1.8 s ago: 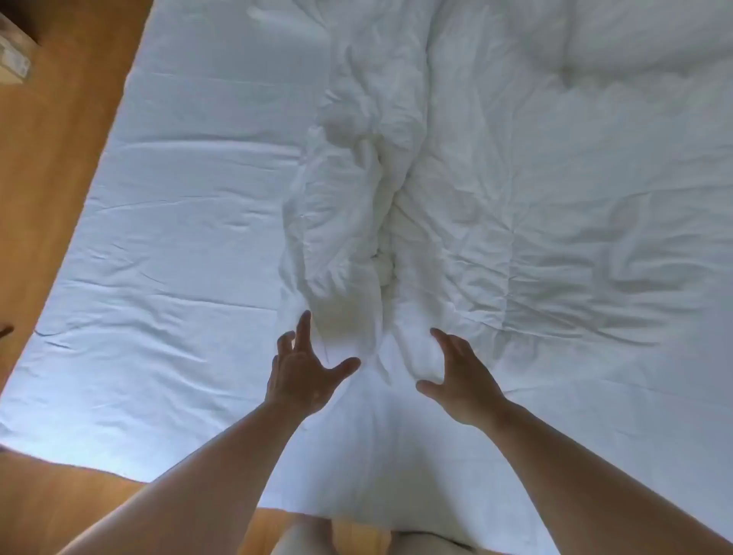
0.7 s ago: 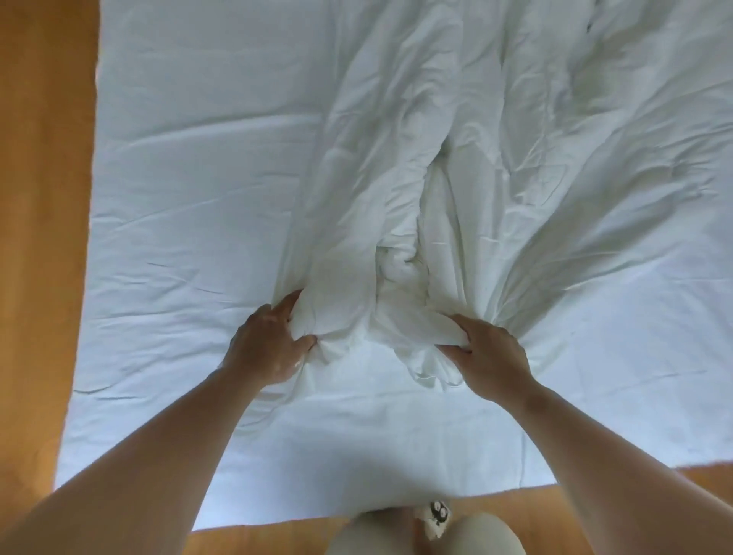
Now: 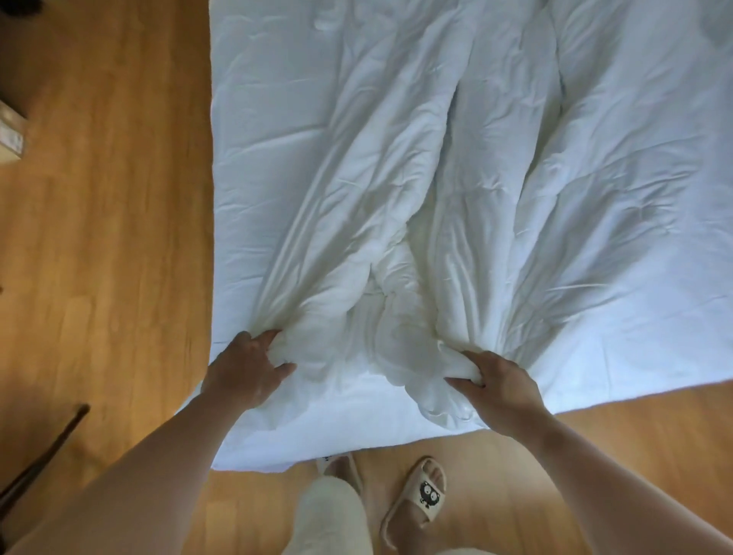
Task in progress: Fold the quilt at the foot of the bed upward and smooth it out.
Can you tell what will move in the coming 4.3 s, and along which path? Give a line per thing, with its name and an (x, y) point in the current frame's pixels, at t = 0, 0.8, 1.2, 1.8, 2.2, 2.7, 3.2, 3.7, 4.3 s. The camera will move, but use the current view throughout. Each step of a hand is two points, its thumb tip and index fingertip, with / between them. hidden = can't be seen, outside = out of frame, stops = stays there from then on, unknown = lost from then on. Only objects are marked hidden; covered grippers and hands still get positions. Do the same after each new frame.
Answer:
white quilt: (481, 160) (322, 209) (407, 153) (407, 153) (407, 153) (407, 153) (407, 153) (407, 153) (449, 175)
left hand: (296, 358)/(275, 327) (146, 385)/(139, 370) (174, 402)/(154, 365) (445, 441)/(425, 415) (652, 426)/(628, 438) outside outside/(690, 205) (670, 222)/(633, 187) outside
right hand: (447, 372)/(449, 352) (302, 434)/(315, 403) (314, 464)/(333, 411) outside/(626, 523) outside outside outside (696, 170)/(686, 148) outside

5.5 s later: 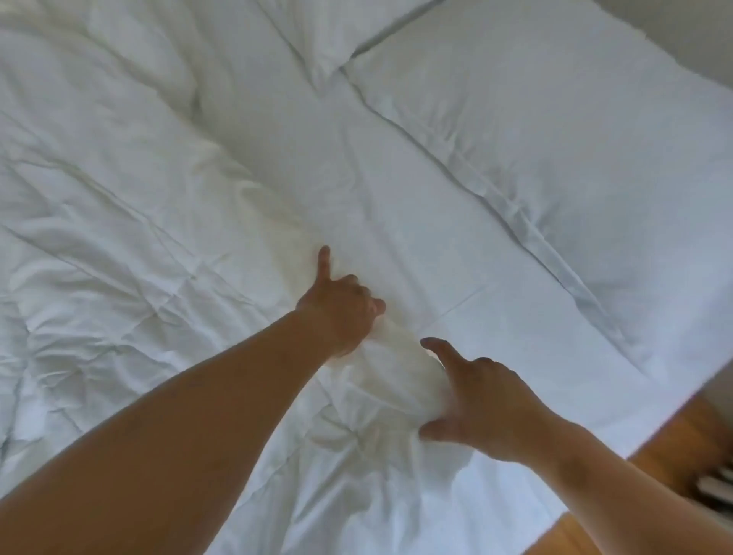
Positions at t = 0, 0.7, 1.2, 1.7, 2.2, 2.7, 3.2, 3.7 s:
white quilt: (149, 286) (347, 350) (378, 340) (390, 342) (399, 354) (435, 361) (290, 377) (154, 518)
left hand: (352, 322)/(373, 303) (448, 234)/(440, 217) (519, 348)/(505, 333) (531, 241)/(462, 220) (481, 312)/(467, 284) (489, 296)/(506, 261) (364, 533)/(379, 496) outside
right hand: (418, 432)/(419, 348) (586, 412)/(620, 407) (549, 391)/(551, 367) (628, 423)/(666, 415) (608, 437)/(616, 421) (617, 408)/(640, 393) outside/(418, 523) outside

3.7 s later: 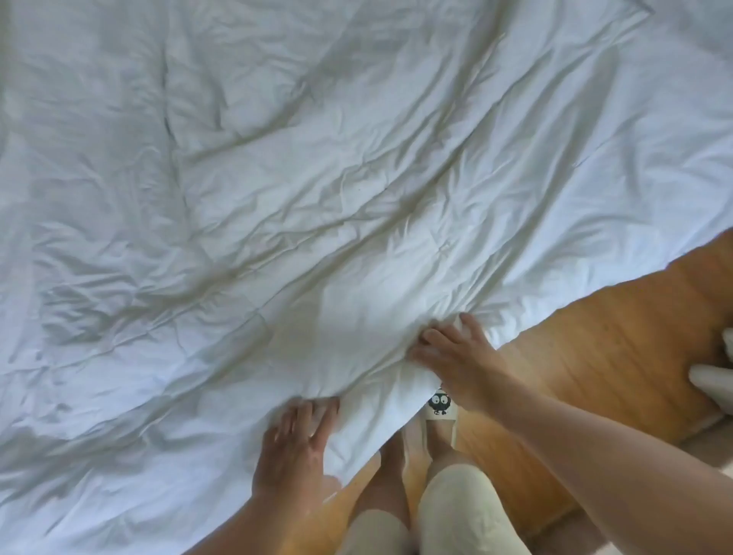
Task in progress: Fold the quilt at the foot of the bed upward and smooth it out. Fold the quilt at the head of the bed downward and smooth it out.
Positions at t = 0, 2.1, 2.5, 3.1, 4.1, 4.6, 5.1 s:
white quilt: (298, 206) (236, 120) stops
right hand: (460, 390)/(424, 363) outside outside outside outside outside outside

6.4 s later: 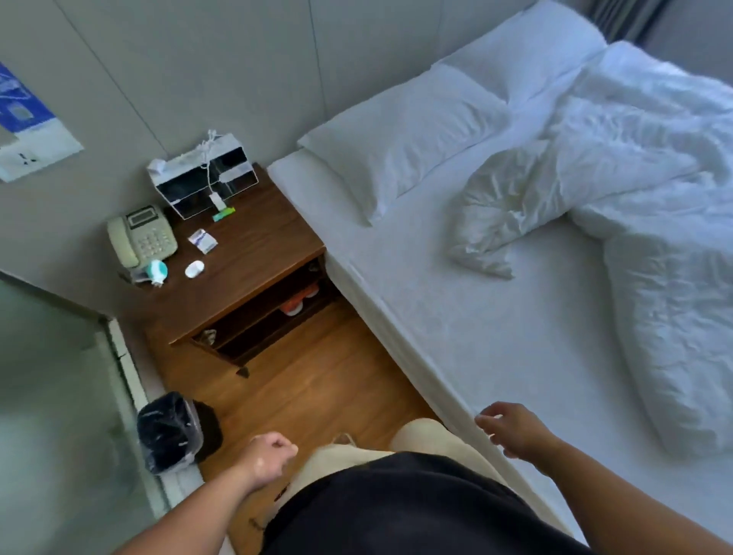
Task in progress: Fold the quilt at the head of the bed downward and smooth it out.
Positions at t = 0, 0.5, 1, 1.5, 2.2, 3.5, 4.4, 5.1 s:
white quilt: (653, 200) (653, 200) (653, 200) (601, 186) (622, 122) (570, 141) (471, 180) (483, 201)
left hand: (293, 452)/(290, 462) (350, 294)/(346, 297) (420, 228)/(416, 231) (491, 209)/(482, 189) (482, 168)/(494, 166) (417, 198)/(414, 202) (365, 212)/(369, 202) (366, 234)/(376, 214)
right hand: (477, 418)/(479, 424) (490, 341)/(491, 349) (514, 258)/(517, 266) (504, 209)/(520, 217) (509, 189)/(515, 205) (409, 215)/(405, 250) (425, 261)/(425, 268) (429, 275)/(428, 282)

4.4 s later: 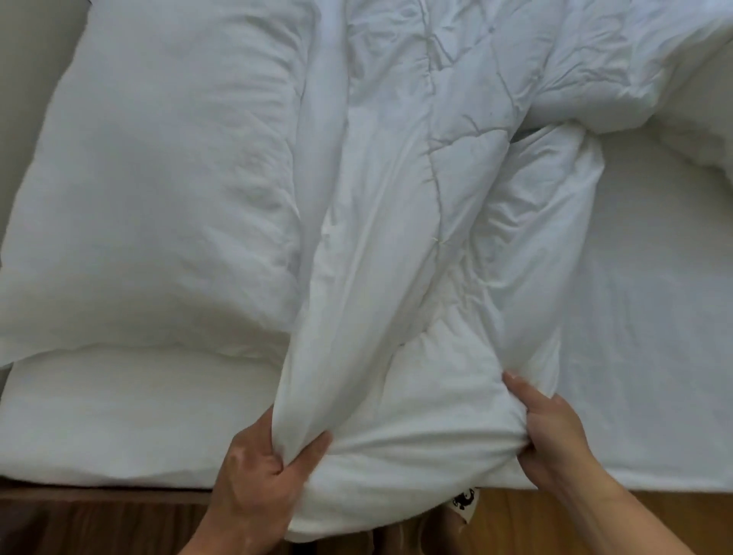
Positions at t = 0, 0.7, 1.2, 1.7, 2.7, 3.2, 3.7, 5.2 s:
white quilt: (481, 172) (507, 187) (594, 112) (574, 104) (721, 132) (684, 174) outside outside
left hand: (328, 433)/(313, 404) (332, 408)/(310, 354) (592, 300)/(570, 248) (559, 236)/(546, 197) (624, 365)/(590, 307) (623, 354)/(611, 342) (732, 466)/(696, 405) outside
right hand: (499, 374)/(496, 375) (523, 386)/(512, 383) (608, 255)/(602, 259) (598, 169)/(588, 168) (707, 336)/(704, 358) outside outside outside

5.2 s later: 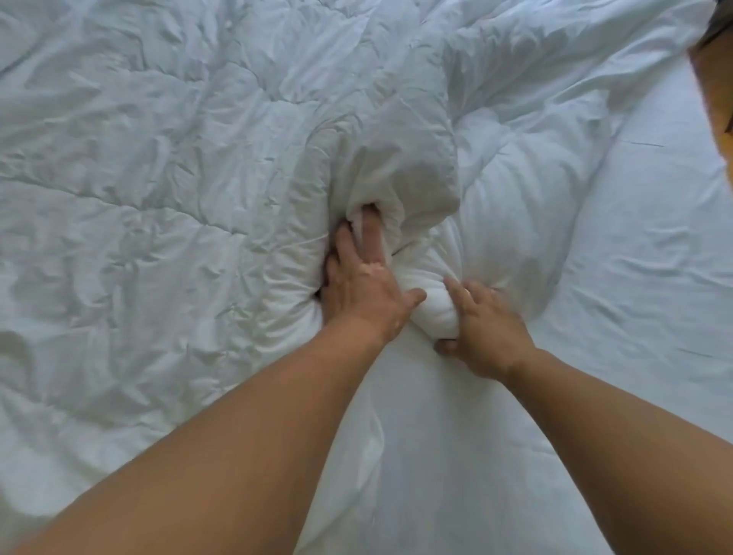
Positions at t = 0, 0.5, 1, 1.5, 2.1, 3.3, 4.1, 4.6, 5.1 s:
white quilt: (309, 160) (373, 153) (399, 165) (446, 126) (558, 257) (565, 289) outside outside outside
left hand: (424, 292)/(368, 208) (441, 312)/(446, 294) (467, 394)/(439, 333) (555, 450)/(558, 393) (574, 448)/(544, 397) (619, 451)/(602, 409) outside outside outside
right hand: (433, 344)/(448, 276) (628, 365)/(617, 351) (569, 368)/(559, 348) outside (696, 377)/(689, 363) (724, 393)/(689, 369) outside outside outside

